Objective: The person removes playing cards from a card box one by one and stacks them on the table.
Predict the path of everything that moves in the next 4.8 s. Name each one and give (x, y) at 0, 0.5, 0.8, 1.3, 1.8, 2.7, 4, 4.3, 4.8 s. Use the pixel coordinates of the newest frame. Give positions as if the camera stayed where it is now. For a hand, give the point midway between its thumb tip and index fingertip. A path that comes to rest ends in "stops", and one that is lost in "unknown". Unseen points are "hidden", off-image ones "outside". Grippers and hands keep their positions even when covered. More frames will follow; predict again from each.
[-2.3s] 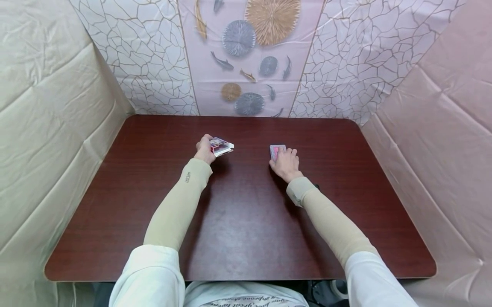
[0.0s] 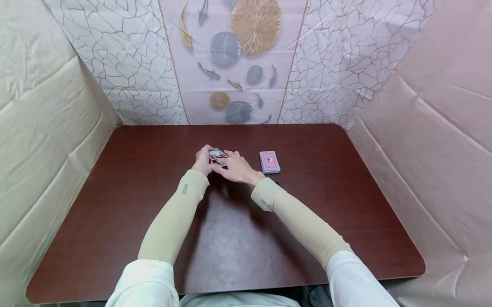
pink-backed playing card: hidden (216, 164) (216, 164) (216, 164) (222, 169) (268, 152) (264, 157) (270, 160) (270, 160)
left hand: (219, 149) (215, 150) (212, 149) (210, 149) (205, 152) (206, 152) (209, 149) (211, 149) (214, 146)
right hand: (218, 163) (219, 168) (219, 168) (221, 170) (230, 171) (272, 154) (267, 157) (243, 152) (220, 159)

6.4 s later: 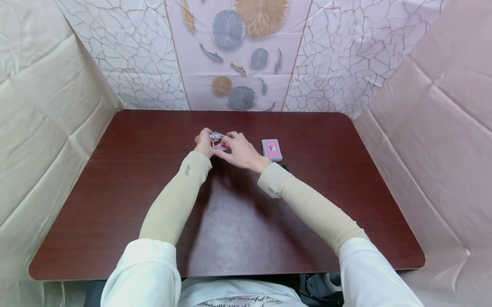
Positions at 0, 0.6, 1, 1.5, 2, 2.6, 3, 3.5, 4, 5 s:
playing card box: (217, 138) (214, 140) (213, 144) (211, 148) (215, 149) (213, 148) (219, 150) (221, 148) (219, 147) (221, 144)
pink-backed playing card: (219, 146) (218, 148) (219, 152) (249, 144) (272, 144) (269, 147) (268, 147) (268, 147) (273, 149) (273, 149)
left hand: (215, 134) (212, 135) (211, 138) (207, 141) (213, 141) (212, 140) (217, 142) (220, 141) (222, 140) (228, 137)
right hand: (224, 151) (226, 152) (227, 157) (255, 148) (275, 146) (274, 149) (274, 149) (273, 147) (233, 146) (224, 153)

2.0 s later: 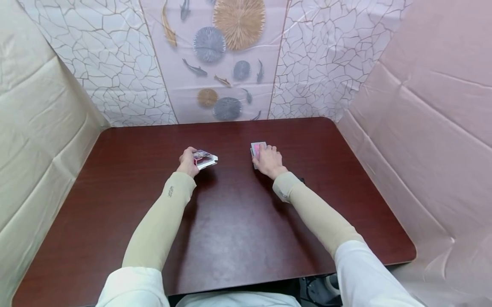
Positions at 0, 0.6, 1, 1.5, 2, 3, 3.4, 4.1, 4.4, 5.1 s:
pink-backed playing card: hidden hidden hidden hidden hidden hidden hidden (207, 159) (212, 165) (257, 155)
left hand: (201, 151) (200, 150) (205, 151) (208, 150) (209, 149) (215, 146) (210, 146) (203, 147) (199, 151) (197, 152)
right hand: (263, 152) (261, 155) (262, 155) (261, 153) (220, 154) (212, 162) (211, 162) (215, 163) (222, 167) (262, 157)

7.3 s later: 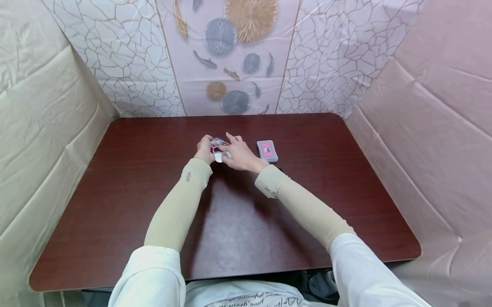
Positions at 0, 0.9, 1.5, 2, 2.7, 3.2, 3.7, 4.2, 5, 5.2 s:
pink-backed playing card: hidden (217, 152) (215, 150) (220, 152) (262, 143) (261, 146) (261, 146) (267, 148) stops
left hand: (219, 139) (215, 138) (210, 140) (210, 142) (212, 141) (210, 140) (211, 141) (214, 143) (223, 141) (223, 141)
right hand: (226, 152) (224, 153) (223, 155) (227, 155) (265, 144) (267, 148) (268, 148) (244, 144) (226, 158) (226, 159)

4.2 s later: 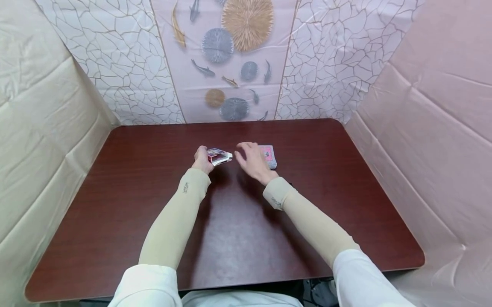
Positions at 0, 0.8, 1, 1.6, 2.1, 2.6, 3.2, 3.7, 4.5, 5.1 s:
playing card box: (218, 156) (219, 155) (217, 155) (216, 155) (215, 154) (211, 155) (204, 154) (198, 154) (205, 150) (212, 146)
pink-backed playing card: hidden hidden hidden hidden (213, 163) (218, 162) (262, 145) (259, 151) (258, 154) (257, 158)
left hand: (213, 149) (222, 147) (222, 147) (223, 148) (214, 148) (208, 148) (205, 148) (199, 147) (207, 143) (216, 140)
right hand: (242, 150) (224, 165) (224, 165) (222, 161) (219, 163) (225, 165) (269, 145) (266, 152) (253, 143) (217, 151)

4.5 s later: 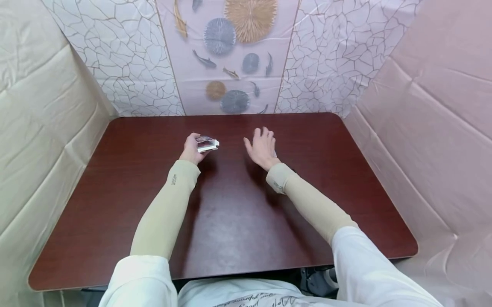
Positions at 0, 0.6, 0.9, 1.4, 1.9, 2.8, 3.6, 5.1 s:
pink-backed playing card: hidden hidden hidden hidden (212, 151) (236, 136) (264, 143) (266, 148)
left hand: (208, 136) (217, 134) (224, 135) (220, 138) (212, 140) (206, 140) (206, 140) (217, 137)
right hand: (254, 137) (219, 144) (221, 152) (218, 152) (216, 155) (242, 140) (269, 146) (227, 146)

